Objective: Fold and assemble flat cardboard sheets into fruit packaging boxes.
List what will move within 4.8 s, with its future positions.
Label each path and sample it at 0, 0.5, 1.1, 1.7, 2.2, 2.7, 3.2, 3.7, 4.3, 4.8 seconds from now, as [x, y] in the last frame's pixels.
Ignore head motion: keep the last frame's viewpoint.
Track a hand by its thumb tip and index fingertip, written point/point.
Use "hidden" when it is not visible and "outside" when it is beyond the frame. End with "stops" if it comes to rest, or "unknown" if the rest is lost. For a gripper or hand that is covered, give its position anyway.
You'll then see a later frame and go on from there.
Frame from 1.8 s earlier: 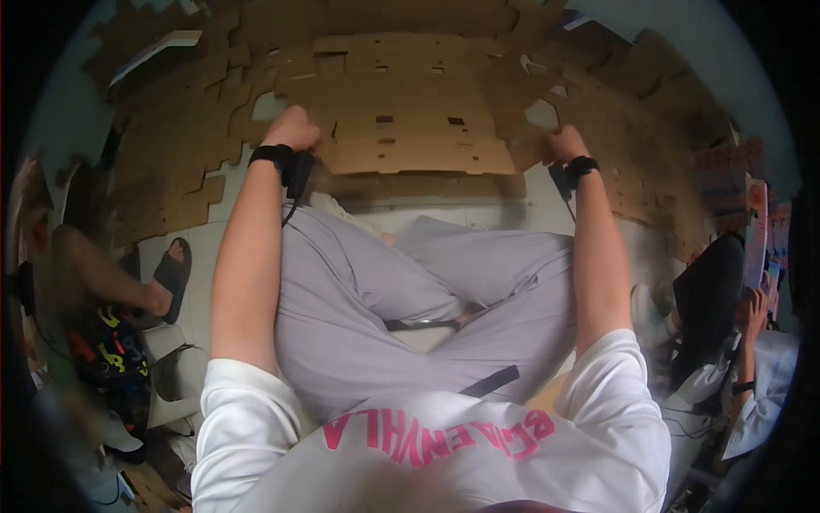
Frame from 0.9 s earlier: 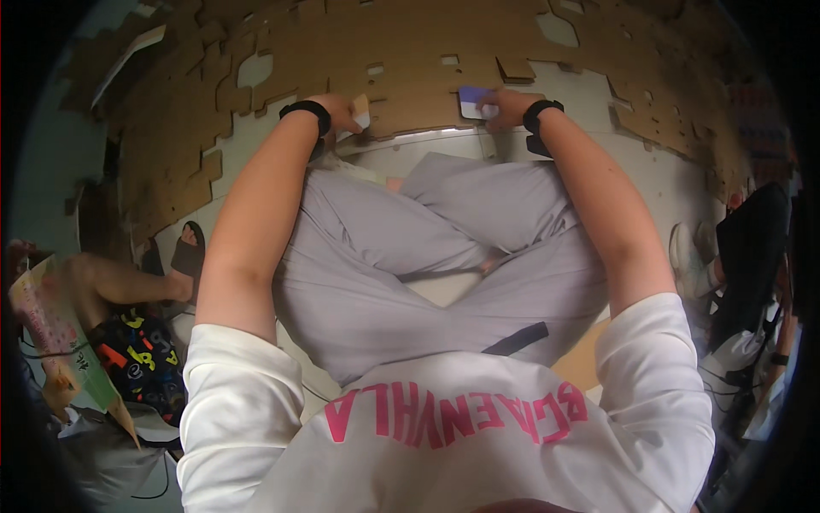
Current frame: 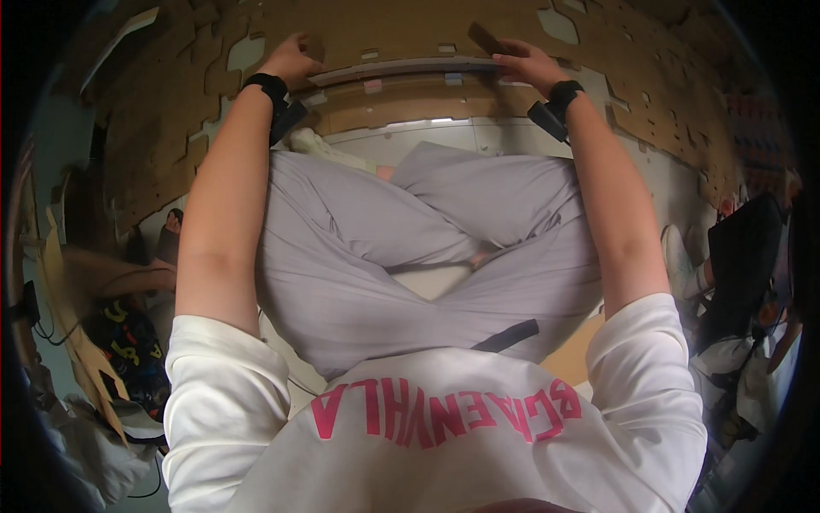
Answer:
die-cut cardboard fruit box blank with colorful print: [405, 31] [402, 24] [406, 32] [405, 32] [404, 29] [401, 2] outside [411, 18] stops
left hand: [325, 64]/[304, 33] [313, 52]/[293, 44] [349, 90]/[361, 73] [356, 90]/[368, 81] [347, 91]/[359, 81] [329, 66]/[330, 65] [328, 86]/[333, 84] [313, 78]/[315, 70] [306, 61]/[291, 44] [326, 62]/[321, 52]
right hand: [498, 52]/[502, 42] [499, 47]/[506, 26] [498, 87]/[497, 62] [469, 93]/[453, 73] [470, 87]/[451, 75] [482, 81]/[480, 73] [493, 52]/[492, 55] [504, 71]/[505, 65] [508, 62]/[533, 38] [498, 54]/[507, 44]

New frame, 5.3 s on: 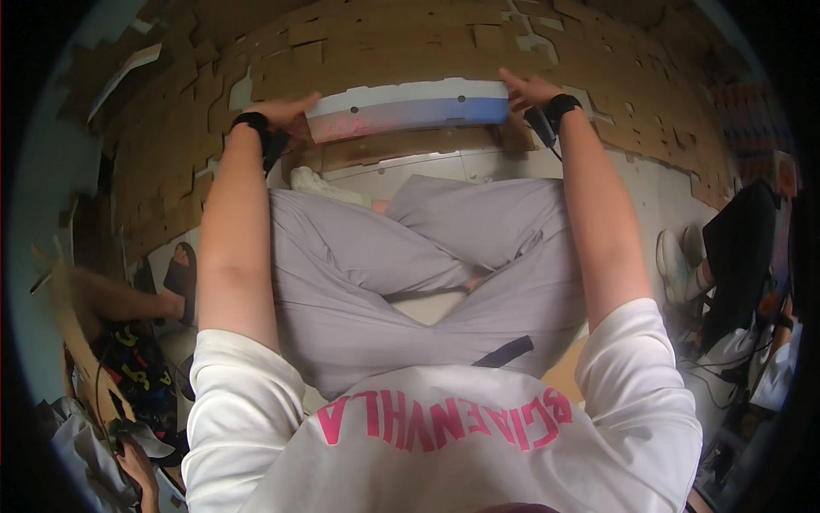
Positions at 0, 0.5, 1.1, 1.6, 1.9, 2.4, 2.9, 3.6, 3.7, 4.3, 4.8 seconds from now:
die-cut cardboard fruit box blank with colorful print: [400, 64] [402, 80] [398, 45] [424, 240] [419, 241] [427, 242] [414, 241] [413, 251] [412, 253] [405, 255] [412, 282]
left hand: [309, 95]/[303, 121] [337, 137]/[315, 129] [307, 88]/[311, 84] [289, 424]/[311, 400] [318, 443]/[316, 402] [187, 47]/[204, 62] [274, 52]/[266, 35] [251, 46]/[272, 33] [249, 48]/[271, 34] [243, 137]/[253, 92] [250, 218]/[265, 160]
right hand: [496, 72]/[509, 82] [481, 145]/[481, 125] [516, 68]/[509, 64] [577, 404]/[554, 386] [543, 395]/[526, 377] [534, 392]/[525, 372] [582, 281]/[553, 212] [620, 118]/[612, 92] [591, 99]/[596, 74] [580, 129]/[592, 97] [578, 213]/[564, 164]

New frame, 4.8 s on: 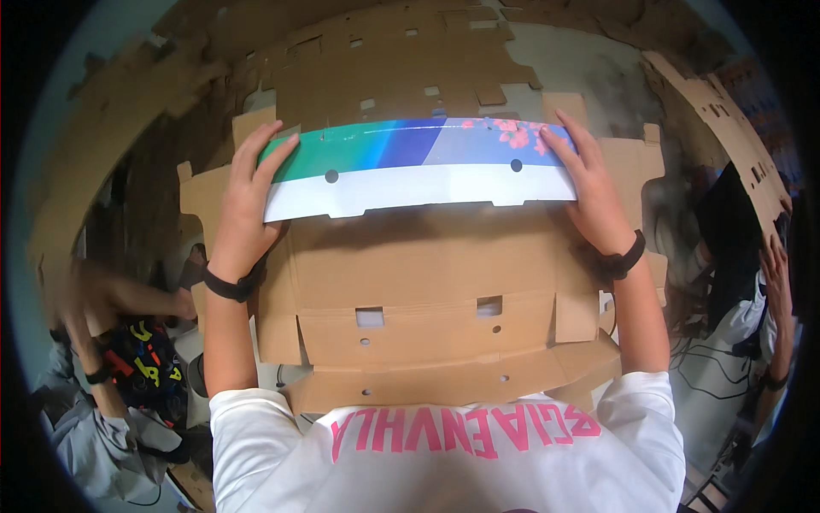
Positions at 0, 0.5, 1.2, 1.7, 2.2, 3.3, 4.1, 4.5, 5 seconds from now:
die-cut cardboard fruit box blank with colorful print: [423, 237] [424, 221] [428, 227] [418, 245] [413, 231] [414, 230] [422, 230] [425, 226] [404, 219]
left hand: [283, 192]/[300, 137] [237, 167]/[276, 152] [243, 282]/[220, 269] [240, 317]/[203, 298] [235, 375]/[222, 304] [260, 329]/[247, 296] [340, 363]/[340, 298] [340, 349]/[342, 292] [276, 327]/[261, 285]
right hand: [568, 179]/[543, 131] [622, 154]/[593, 113] [671, 262]/[669, 233] [694, 313]/[659, 242] [652, 296]/[653, 255] [594, 293]/[594, 243] [541, 320]/[516, 272] [537, 319]/[511, 271] [579, 297]/[595, 222]

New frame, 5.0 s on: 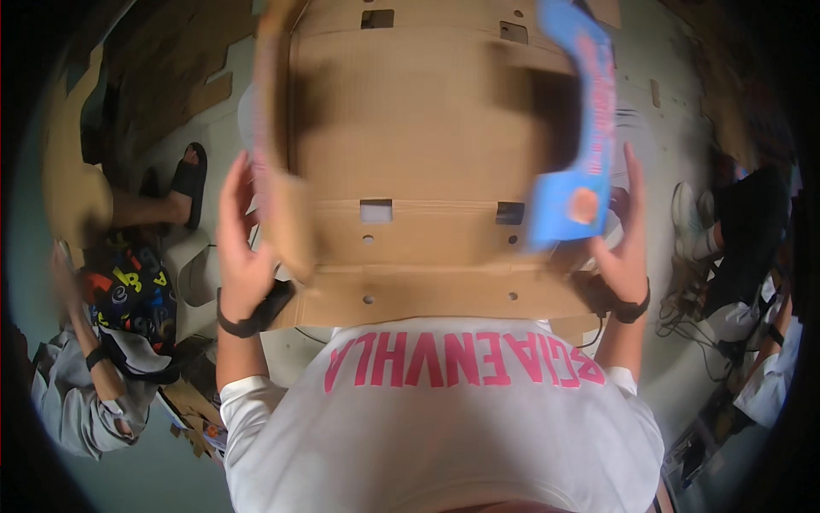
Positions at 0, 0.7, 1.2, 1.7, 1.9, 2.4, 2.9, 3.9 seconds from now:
die-cut cardboard fruit box blank with colorful print: [442, 109] [443, 100] [450, 112] [442, 109] [439, 115] [413, 119] [441, 82] [456, 91]
left hand: [277, 219]/[261, 171] [253, 202]/[269, 190] [262, 213]/[287, 209] [271, 218]/[295, 214] [268, 215]/[288, 209] [279, 225]/[293, 227] [270, 224]/[283, 232] [258, 227]/[261, 233]
right hand: [593, 228]/[624, 164] [635, 203]/[622, 207] [630, 284]/[617, 260] [648, 275]/[641, 268] [684, 260]/[664, 255] [712, 229]/[696, 189] [670, 136]/[667, 112] [657, 233]/[700, 203]

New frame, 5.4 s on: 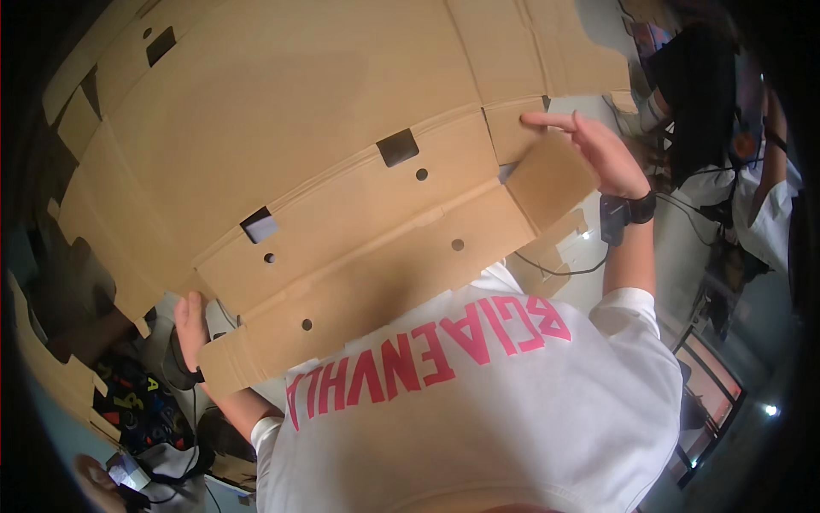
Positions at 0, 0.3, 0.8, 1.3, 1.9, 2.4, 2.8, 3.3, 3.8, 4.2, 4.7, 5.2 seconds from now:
die-cut cardboard fruit box blank with colorful print: [282, 103] [278, 96] [282, 92] [271, 86] [249, 104] [254, 99] [253, 94] [290, 154] [287, 150] [316, 140] [304, 142] [296, 138]
left hand: [191, 291]/[204, 279] [193, 293]/[202, 289] [197, 288]/[212, 282] [204, 283]/[218, 280] [196, 364]/[175, 341] [176, 301]/[196, 283] [147, 259]/[182, 262] [180, 319]/[140, 283] unknown
right hand: [570, 116]/[530, 121] [560, 154]/[496, 139] [536, 247]/[483, 200] [543, 164]/[514, 149] [550, 137]/[517, 134] [527, 129]/[510, 121] [508, 76]/[494, 96] [496, 190]/[476, 165] [476, 179]/[469, 123] outside outside outside

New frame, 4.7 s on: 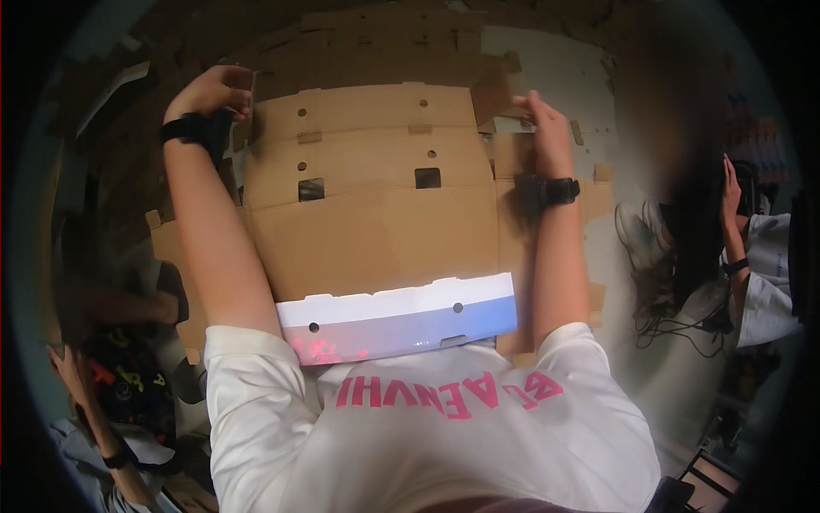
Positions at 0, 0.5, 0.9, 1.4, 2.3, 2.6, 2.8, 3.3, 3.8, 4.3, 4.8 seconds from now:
die-cut cardboard fruit box blank with colorful print: [382, 244] [380, 239] [385, 242] [374, 249] [364, 245] [371, 255] [384, 257] [364, 228] [380, 257] [387, 258] [409, 250]
left hand: [250, 93]/[250, 73] [256, 118]/[250, 97] [323, 106]/[308, 80] [249, 41]/[217, 44] [284, 354]/[265, 304] [288, 300]/[224, 263] [308, 299]/[243, 241] [290, 306]/[208, 230] [295, 306]/[255, 238] [270, 260]/[254, 236] [267, 228]/[257, 219]
right hand: [534, 98]/[514, 100] [460, 114]/[470, 83] [504, 169]/[505, 141] [508, 197]/[491, 163] [515, 203]/[503, 176] [522, 226]/[511, 203] [529, 238]/[518, 214] [510, 209]/[496, 168] [515, 296]/[500, 229] [476, 280]/[492, 216] [480, 259]/[497, 210]

